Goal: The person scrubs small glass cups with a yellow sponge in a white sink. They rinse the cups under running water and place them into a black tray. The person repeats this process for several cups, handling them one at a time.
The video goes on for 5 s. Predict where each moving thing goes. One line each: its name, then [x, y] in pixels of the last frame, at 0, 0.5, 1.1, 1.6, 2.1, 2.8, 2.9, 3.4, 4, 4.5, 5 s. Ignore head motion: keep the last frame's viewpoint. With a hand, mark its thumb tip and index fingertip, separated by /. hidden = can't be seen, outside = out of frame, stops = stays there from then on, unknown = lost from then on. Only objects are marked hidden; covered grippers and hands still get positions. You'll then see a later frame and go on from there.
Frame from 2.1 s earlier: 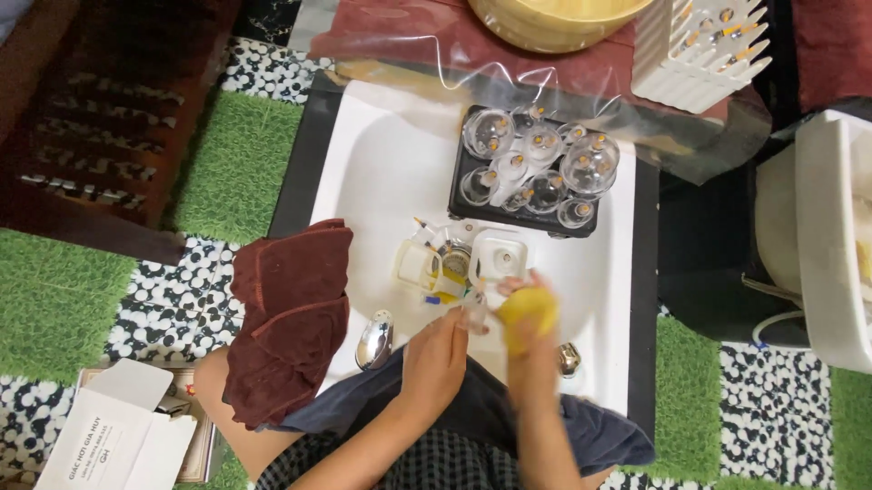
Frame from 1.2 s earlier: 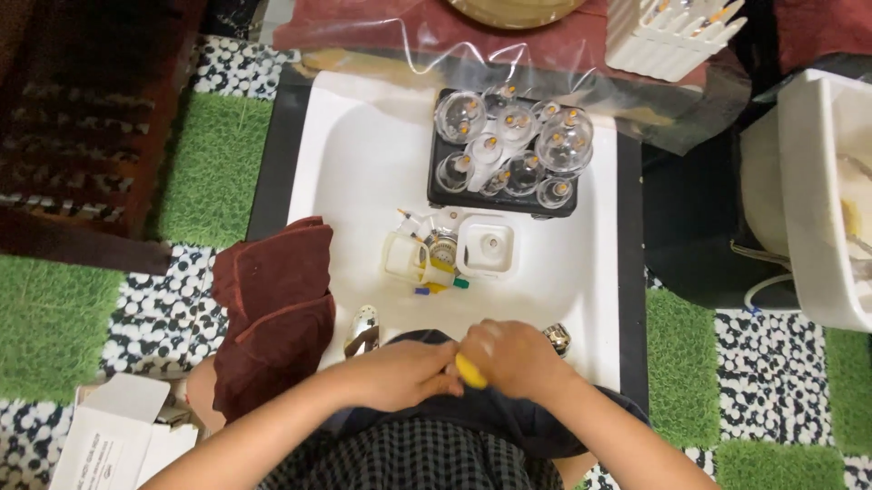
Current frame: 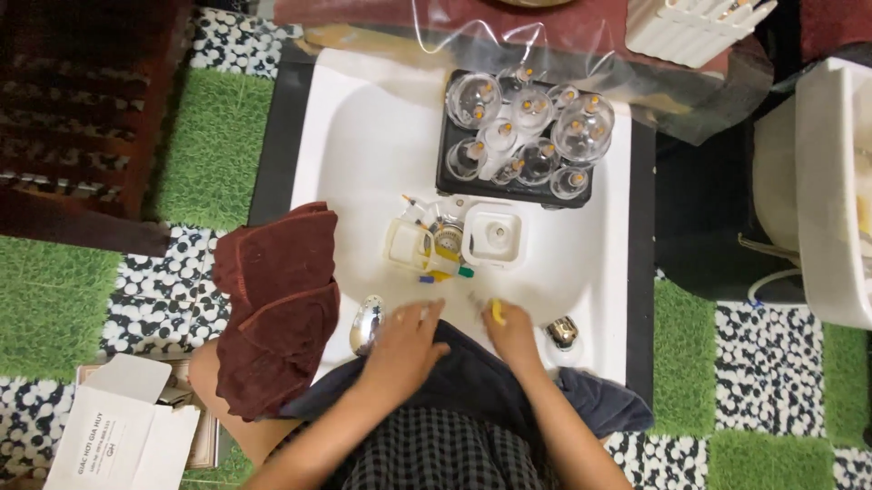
yellow sponge: [497, 313] [499, 248] hidden hidden hidden [524, 313] [533, 290] [508, 316] [507, 362] [503, 354] [531, 334]
small clear cupping cup: [478, 304] [487, 240] hidden hidden hidden hidden hidden hidden hidden hidden hidden
large clear cupping cup: [450, 220] [450, 220] hidden hidden hidden [456, 288] [459, 305] [487, 320] [519, 345] [512, 345] [543, 318]
left hand: [447, 344]/[442, 303] [440, 329]/[448, 314] [426, 317]/[434, 305] [427, 318]/[436, 309] [427, 316]/[436, 309] [434, 261]/[474, 263] [440, 274]/[476, 274] [473, 275]/[512, 319] [548, 314]/[522, 344] [527, 385]/[521, 320] [526, 357]/[554, 272]
right hand: [480, 310]/[483, 324] [495, 252]/[502, 256] [456, 210]/[453, 187] [450, 201]/[453, 184] [443, 205]/[453, 197] [535, 321]/[524, 299] [531, 292]/[525, 286] [532, 335]/[504, 307] [533, 390]/[498, 357] [531, 379]/[495, 348] [549, 358]/[539, 328]

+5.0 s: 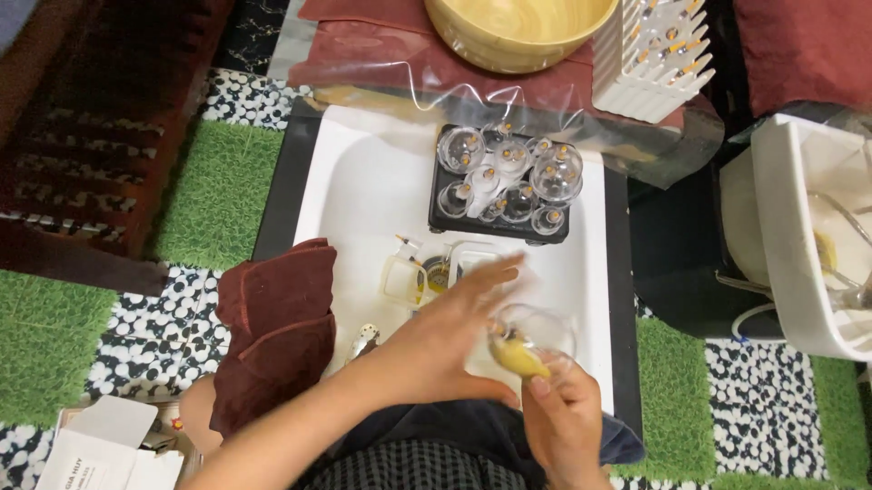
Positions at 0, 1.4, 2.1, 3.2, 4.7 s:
yellow sponge: [519, 358] [480, 345] [468, 360] [432, 340] [482, 378]
large clear cupping cup: [529, 342] [505, 355] [491, 363] [449, 310] [461, 333]
left hand: [513, 375]/[533, 293] [525, 379]/[511, 329] [513, 390]/[495, 321] [431, 286]/[441, 279] [453, 339]/[471, 305]
right hand: [536, 379]/[526, 352] [495, 380]/[515, 332] [477, 394]/[491, 350] [471, 341]/[429, 317] [508, 379]/[484, 338]

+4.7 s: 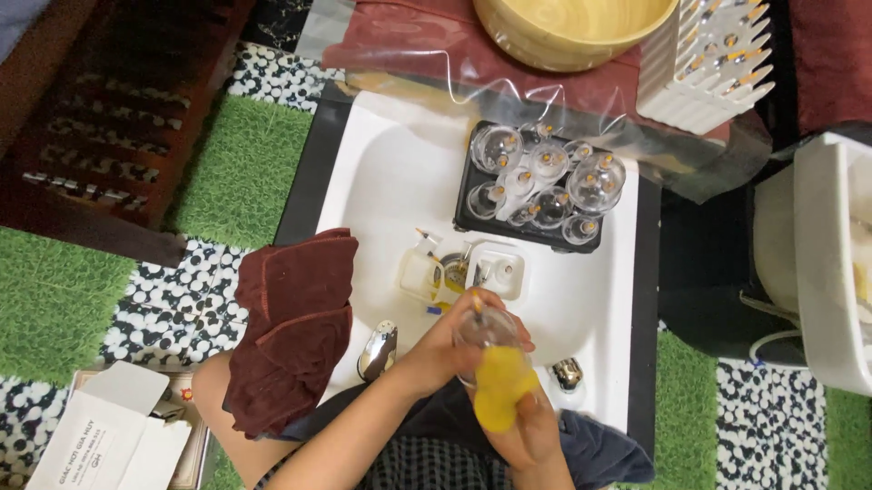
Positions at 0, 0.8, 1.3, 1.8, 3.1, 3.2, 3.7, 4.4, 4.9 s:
yellow sponge: [501, 385] [486, 389] [477, 401] [475, 346] [501, 384] [502, 386] [502, 355] [507, 281] [501, 309]
large clear cupping cup: [488, 340] [485, 350] [484, 355] [473, 403] [488, 362] [485, 370] [465, 331] [495, 269] [491, 268]
left hand: [481, 347]/[499, 312] [474, 364]/[477, 367] [511, 347]/[511, 361] [465, 355]/[463, 364] [481, 345]/[457, 350] [478, 346]/[457, 354] [475, 335]/[455, 348] [431, 322]/[439, 312] [394, 298]/[406, 288]
right hand: [529, 390]/[505, 344] [479, 378]/[469, 357] [465, 424]/[465, 392] [464, 346]/[465, 358] [493, 346]/[503, 364] [493, 332]/[501, 365] [490, 333]/[487, 326] [500, 282]/[504, 282] [439, 318]/[433, 314]

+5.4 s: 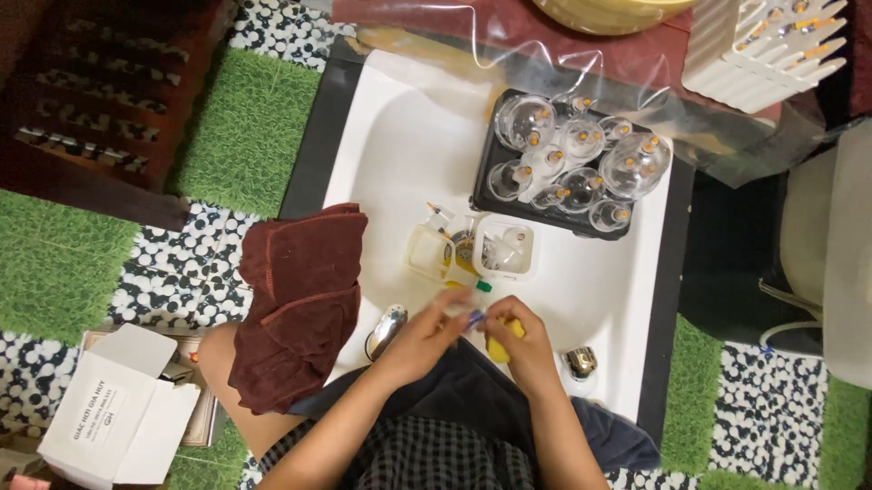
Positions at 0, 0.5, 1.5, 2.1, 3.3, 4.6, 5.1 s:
yellow sponge: [504, 339] [515, 362] [532, 355] [488, 331] [523, 255] hidden [509, 317]
small cup with blue tip: [465, 312] [482, 365] [489, 342] hidden [513, 246] [525, 238] [525, 238]
small cup with orange tip: hidden hidden hidden hidden hidden [468, 254] [483, 291]
left hand: [467, 316]/[470, 293] [477, 356]/[493, 357] [494, 337]/[496, 316] [476, 367]/[465, 368] [459, 328]/[456, 307] [471, 336]/[463, 330] [470, 317]/[458, 294]
right hand: [487, 313]/[487, 312] [525, 351]/[520, 361] [559, 354]/[541, 341] [484, 331]/[473, 334] [516, 247]/[520, 249] [468, 273]/[468, 276] [497, 311]/[489, 295]

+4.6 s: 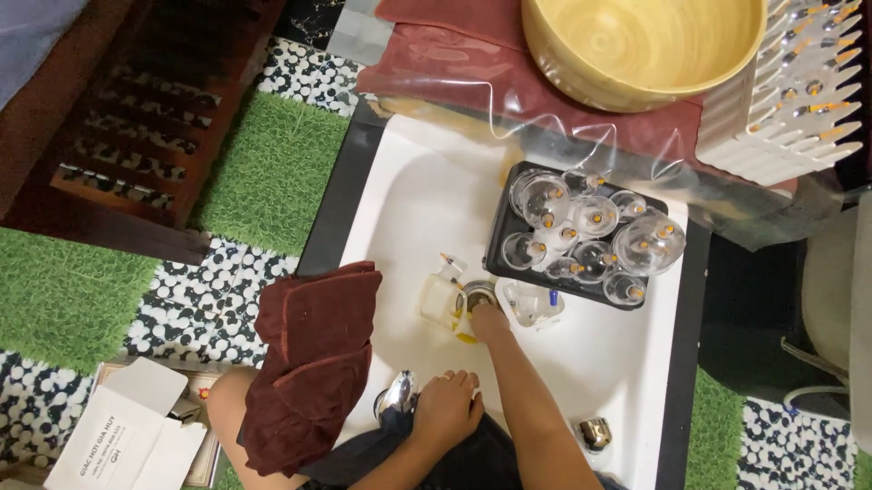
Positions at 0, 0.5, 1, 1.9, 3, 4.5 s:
yellow sponge: hidden [521, 380] [548, 429] [522, 460] [572, 432] [525, 426]
small cup with orange tip: [480, 302] [495, 351] [495, 413] [509, 448] [479, 388] [500, 434]
left hand: [481, 396]/[474, 389] [482, 379]/[470, 352] [487, 391]/[496, 395] outside/[526, 467] [486, 423]/[491, 349] [492, 435]/[483, 454]
right hand: [479, 321]/[479, 324] [509, 373]/[501, 354] [534, 429]/[532, 422] [521, 464]/[498, 460] [576, 451]/[573, 399] [535, 407]/[519, 406]

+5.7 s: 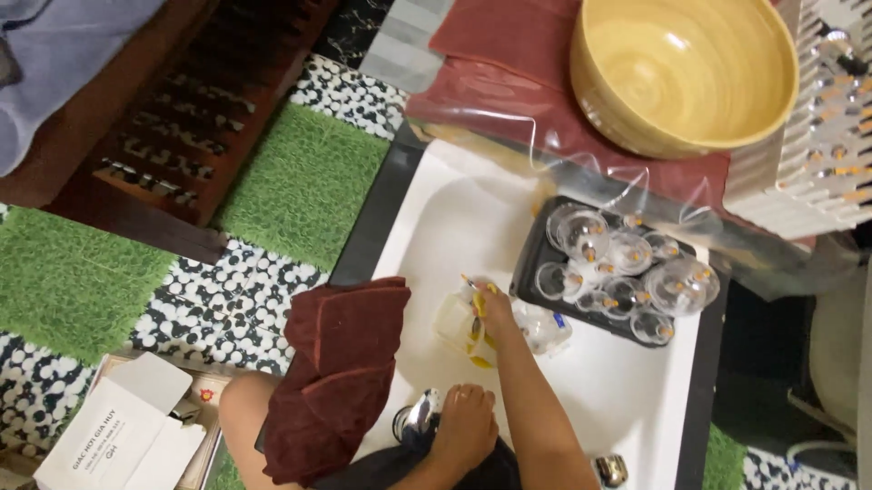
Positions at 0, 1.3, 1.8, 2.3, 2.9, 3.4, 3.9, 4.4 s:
yellow sponge: [478, 302] [544, 453] [536, 484] outside outside outside outside outside
small cup with orange tip: [474, 287] [532, 426] [544, 456] [553, 487] outside outside outside outside
left hand: [493, 417]/[489, 406] [542, 434]/[543, 427] [545, 480]/[570, 443] outside outside outside outside outside
right hand: [480, 285]/[477, 284] [539, 463]/[540, 431] [548, 483]/[536, 468] outside/[533, 481] outside outside outside outside

